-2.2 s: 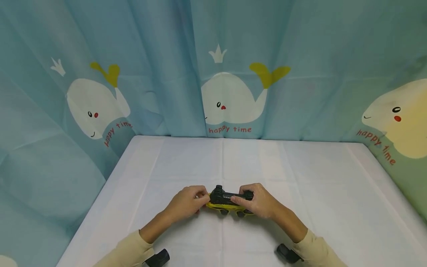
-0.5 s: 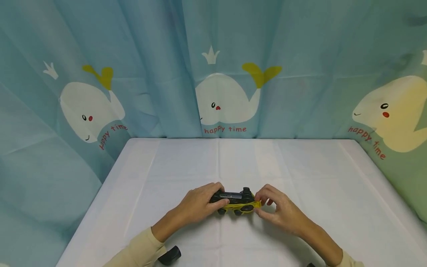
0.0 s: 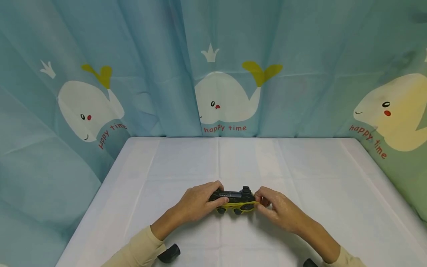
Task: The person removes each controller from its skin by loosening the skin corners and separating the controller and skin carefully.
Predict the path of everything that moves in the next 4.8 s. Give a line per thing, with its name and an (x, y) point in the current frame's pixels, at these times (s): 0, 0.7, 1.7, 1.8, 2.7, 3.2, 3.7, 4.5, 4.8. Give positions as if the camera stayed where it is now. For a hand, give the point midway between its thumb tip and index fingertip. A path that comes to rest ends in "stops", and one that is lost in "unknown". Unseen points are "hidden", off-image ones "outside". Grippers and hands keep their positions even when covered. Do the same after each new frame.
black game controller: (233, 197) (231, 195) (233, 202) (233, 202) (233, 201) (230, 195) (230, 195) (230, 187) (229, 187)
yellow silicone controller skin: (235, 206) (234, 203) (237, 211) (237, 211) (236, 211) (233, 204) (234, 204) (230, 195) (230, 195)
left hand: (226, 198) (223, 194) (228, 204) (228, 203) (226, 204) (225, 191) (219, 191) (210, 198) (209, 199)
right hand: (256, 205) (272, 212) (255, 200) (256, 200) (256, 201) (255, 199) (254, 204) (253, 197) (252, 197)

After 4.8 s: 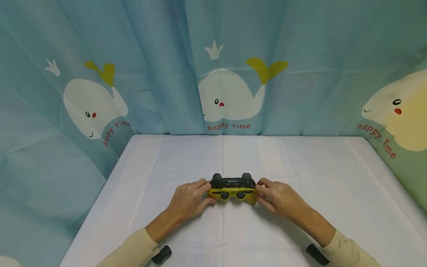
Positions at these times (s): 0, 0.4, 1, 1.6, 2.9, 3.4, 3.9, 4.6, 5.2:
left hand: (212, 198) (213, 196) (215, 197) (229, 196) (233, 196) (235, 197) (233, 196) (227, 193) (228, 195)
right hand: (256, 197) (257, 198) (258, 199) (253, 198) (242, 193) (242, 189) (241, 190) (233, 191) (230, 189)

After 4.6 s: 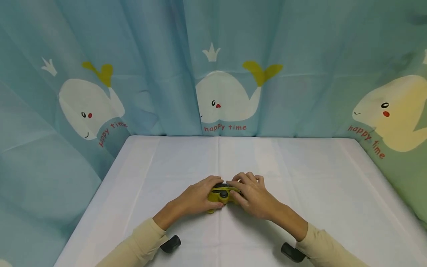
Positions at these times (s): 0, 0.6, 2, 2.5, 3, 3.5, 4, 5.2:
left hand: (224, 193) (224, 194) (221, 195) (214, 201) (210, 208) (219, 198) (220, 200) (213, 202)
right hand: (229, 190) (227, 189) (241, 194) (252, 207) (252, 208) (247, 203) (247, 206) (250, 210)

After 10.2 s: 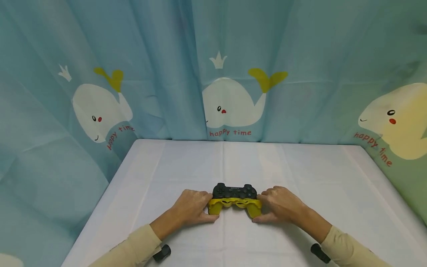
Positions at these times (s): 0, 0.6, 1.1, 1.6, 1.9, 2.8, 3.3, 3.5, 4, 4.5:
left hand: (212, 212) (217, 204) (219, 207) (218, 208) (217, 205) (215, 209) (213, 207) (213, 210) (215, 209) (216, 208)
right hand: (256, 211) (254, 203) (251, 204) (252, 210) (254, 204) (253, 204) (253, 208) (253, 209) (253, 207) (255, 211)

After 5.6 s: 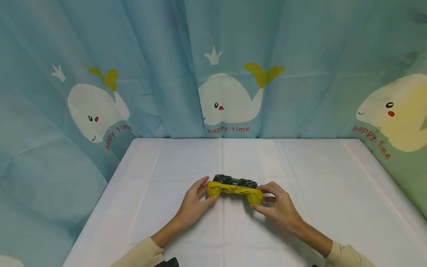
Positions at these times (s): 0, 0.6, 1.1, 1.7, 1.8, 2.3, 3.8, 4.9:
black game controller: (235, 184) (236, 186) (236, 188) (237, 191) (237, 191) (238, 188) (238, 176) (233, 174)
yellow silicone controller skin: (235, 191) (236, 191) (236, 194) (237, 199) (237, 199) (239, 199) (240, 187) (238, 198)
left hand: (214, 189) (215, 194) (216, 198) (217, 205) (217, 205) (219, 203) (223, 192) (227, 195)
right hand: (253, 199) (256, 200) (256, 203) (257, 206) (258, 206) (259, 203) (260, 189) (253, 193)

